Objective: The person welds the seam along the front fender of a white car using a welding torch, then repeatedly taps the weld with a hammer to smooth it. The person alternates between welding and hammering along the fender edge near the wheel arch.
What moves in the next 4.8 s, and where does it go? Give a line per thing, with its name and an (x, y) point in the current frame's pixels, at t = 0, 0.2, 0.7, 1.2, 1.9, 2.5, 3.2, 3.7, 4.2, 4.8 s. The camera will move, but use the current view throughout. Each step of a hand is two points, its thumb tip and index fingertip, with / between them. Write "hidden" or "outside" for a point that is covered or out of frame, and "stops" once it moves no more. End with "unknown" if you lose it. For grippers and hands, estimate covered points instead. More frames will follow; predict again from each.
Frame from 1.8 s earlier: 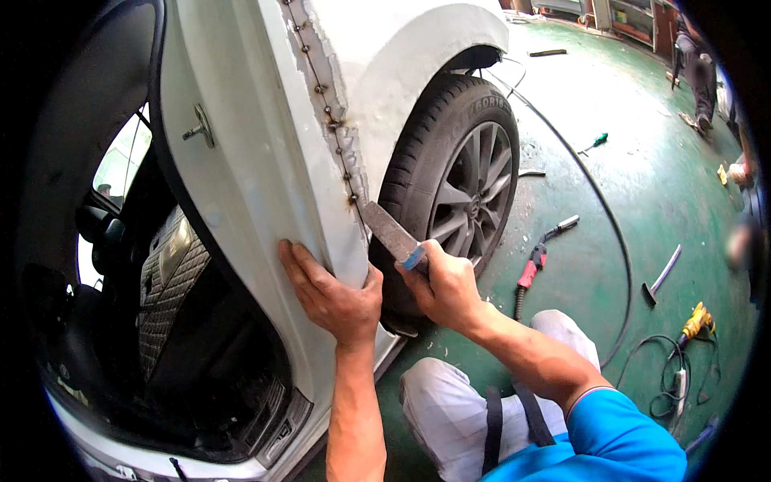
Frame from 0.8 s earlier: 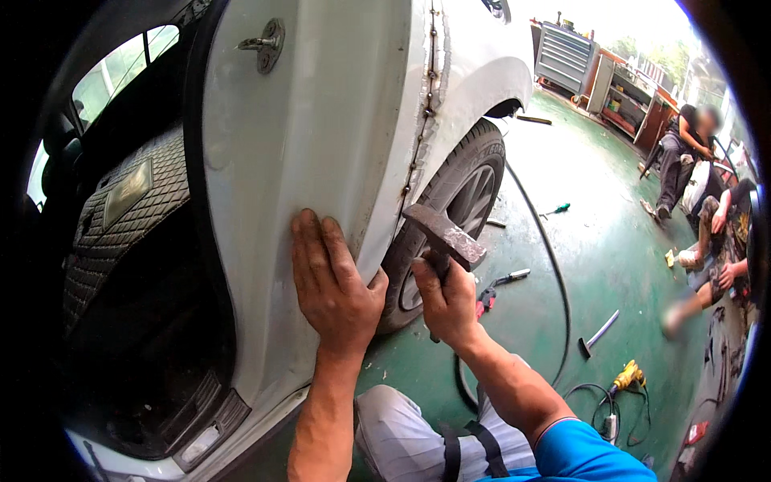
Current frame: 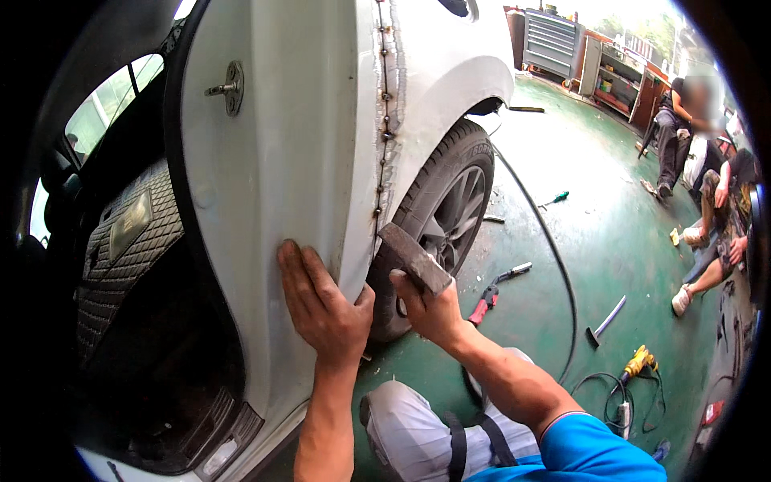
steel body hammer: (417, 265) (429, 269) (416, 274) (409, 265) (492, 351) (456, 373) (460, 379) hidden hidden (475, 370)
red and black welding torch: (492, 292) (492, 292) (492, 292) (492, 292) (492, 292) (493, 291) (591, 300) (560, 314) (630, 309) outside
left hand: (348, 273)/(306, 246) (346, 276)/(306, 246) (349, 276)/(308, 246) (348, 275)/(304, 246) (425, 372)/(424, 362) (414, 398)/(411, 396) (442, 394)/(437, 397) (535, 321)/(529, 297) (632, 313)/(607, 330) (549, 454)/(491, 452)
right hand: (395, 276)/(402, 268) (401, 279)/(410, 271) (396, 280)/(406, 273) (393, 277)/(402, 269) (447, 383)/(446, 369) (469, 314)/(486, 315) (592, 354)/(592, 324) (558, 365)/(560, 339) (608, 397)/(608, 341) outside

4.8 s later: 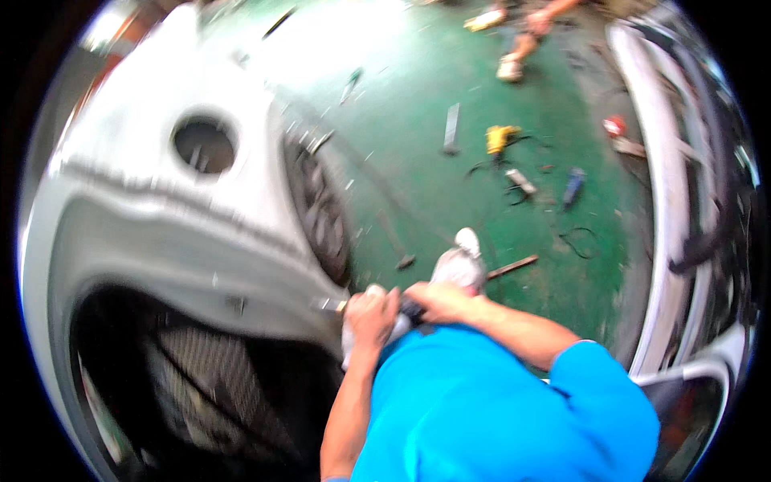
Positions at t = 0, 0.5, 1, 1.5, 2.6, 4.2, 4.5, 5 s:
red and black welding torch: (392, 307) (431, 284) (403, 305) (370, 345) (376, 342) (361, 314) (358, 310) (358, 308)
left hand: (394, 296)/(384, 304) (323, 364)/(320, 361) (390, 320)/(382, 299) (384, 318)/(371, 320) (403, 314)/(390, 317) (381, 319)/(371, 324) (381, 316)/(372, 322) (385, 313)/(378, 318)
right hand: (421, 316)/(411, 298) (424, 299)/(429, 277) (408, 311)/(401, 291) (396, 337)/(383, 315) (408, 335)/(405, 312) (387, 343)/(386, 326) (387, 340)/(388, 325) (392, 337)/(394, 321)

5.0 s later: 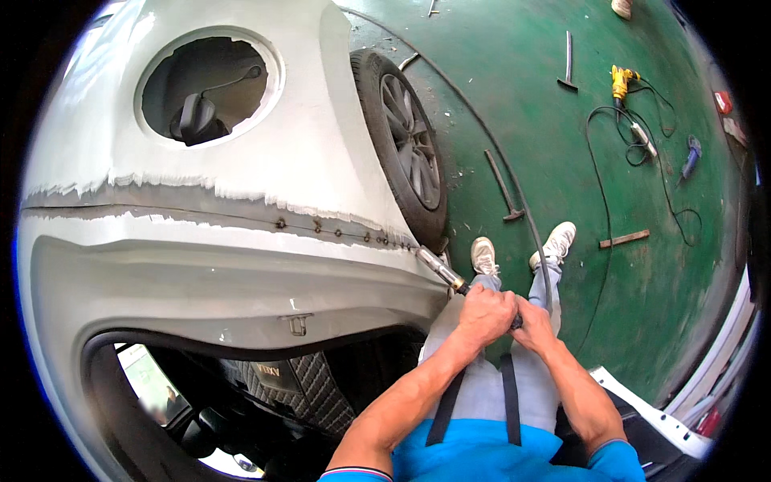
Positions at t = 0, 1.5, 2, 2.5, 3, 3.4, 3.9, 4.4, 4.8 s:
red and black welding torch: (488, 305) (501, 293) (500, 292) (500, 297) (498, 296) (501, 294) (500, 294) (532, 268) (523, 276)
left hand: (512, 302)/(502, 308) (527, 277)/(517, 292) (525, 278)/(514, 292) (527, 285)/(515, 298) (521, 285)/(513, 295) (523, 283)/(516, 292) (521, 286)/(514, 291) (518, 354)/(520, 340) (472, 353)/(468, 347)
right hand: (507, 326)/(514, 307) (529, 310)/(533, 294) (526, 311)/(532, 294) (526, 313)/(531, 298) (521, 314)/(527, 298) (524, 309)/(527, 292) (522, 313)/(520, 289) (544, 291)/(546, 262) (532, 294)/(532, 265)

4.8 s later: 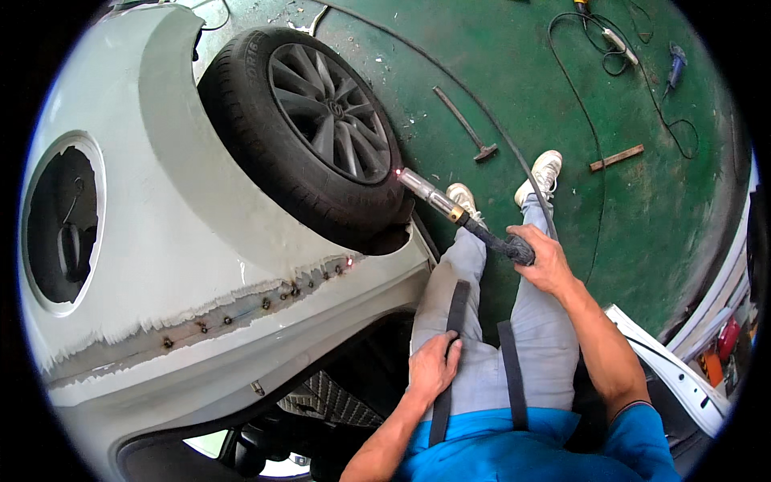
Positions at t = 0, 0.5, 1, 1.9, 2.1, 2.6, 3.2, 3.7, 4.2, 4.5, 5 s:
red and black welding torch: (504, 245) (520, 183) (467, 296) (466, 285) (466, 285) (467, 285) (468, 283) (468, 281) (469, 279) (471, 279) (525, 199)
left hand: (459, 343)/(455, 335) (453, 336)/(449, 331) (491, 279)/(479, 273) (491, 265)/(474, 282) (490, 265)/(473, 282) (492, 265)/(475, 281) (491, 262)/(476, 279) (491, 262)/(476, 278) (492, 258)/(476, 276) (488, 257)/(477, 273) (498, 337)/(494, 325)
right hand: (518, 264)/(513, 230) (527, 219)/(529, 189) (504, 302)/(494, 280) (508, 298)/(495, 272) (509, 297)/(496, 272) (510, 296)/(497, 271) (514, 295)/(499, 269) (514, 292)/(501, 268) (515, 288)/(503, 266) (513, 288)/(500, 266) (539, 237)/(532, 202)

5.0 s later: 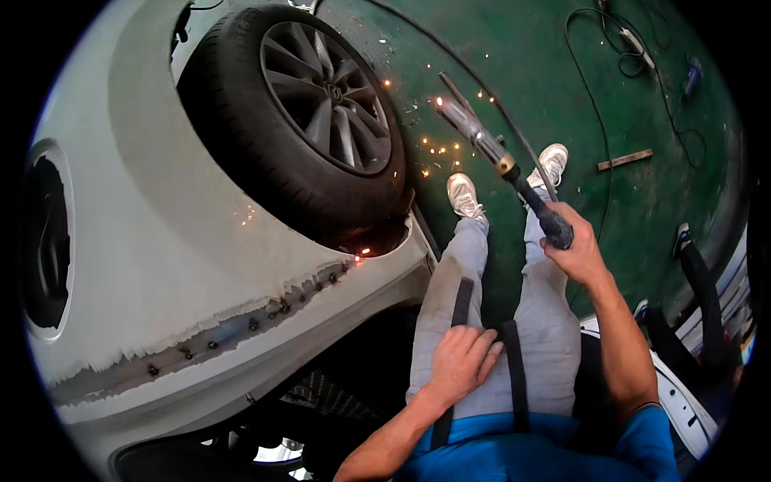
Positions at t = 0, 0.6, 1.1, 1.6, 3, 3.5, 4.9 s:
red and black welding torch: (535, 202) (489, 256) (461, 281) (459, 281) (566, 129) (490, 84) (415, 33)
left hand: (497, 347)/(494, 334) (473, 338)/(470, 323) (480, 276)/(466, 281) (480, 275)/(465, 285) (475, 335)/(471, 324) (467, 311)/(461, 309) (500, 132)/(488, 132)
right hand: (547, 243)/(542, 207) (511, 272)/(501, 242) (505, 298)/(495, 272) (506, 296)/(496, 273) (550, 176)/(554, 154) (472, 120)/(485, 115) (670, 84)/(667, 85)

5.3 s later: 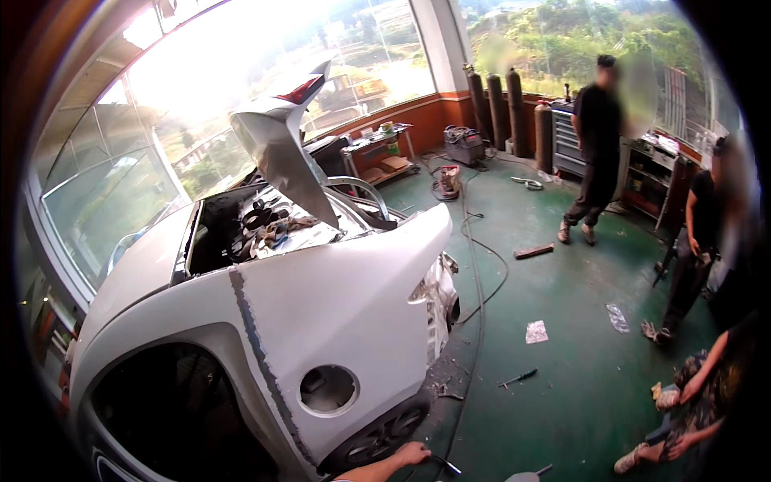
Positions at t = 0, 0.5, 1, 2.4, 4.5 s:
left hand: (430, 454)/(425, 453) (478, 426)/(473, 431) (488, 399)/(486, 407) (521, 348)/(519, 351) (576, 312)/(574, 314)
right hand: outside (604, 378)/(605, 381) (573, 309)/(572, 309) (432, 205)/(428, 209) unknown

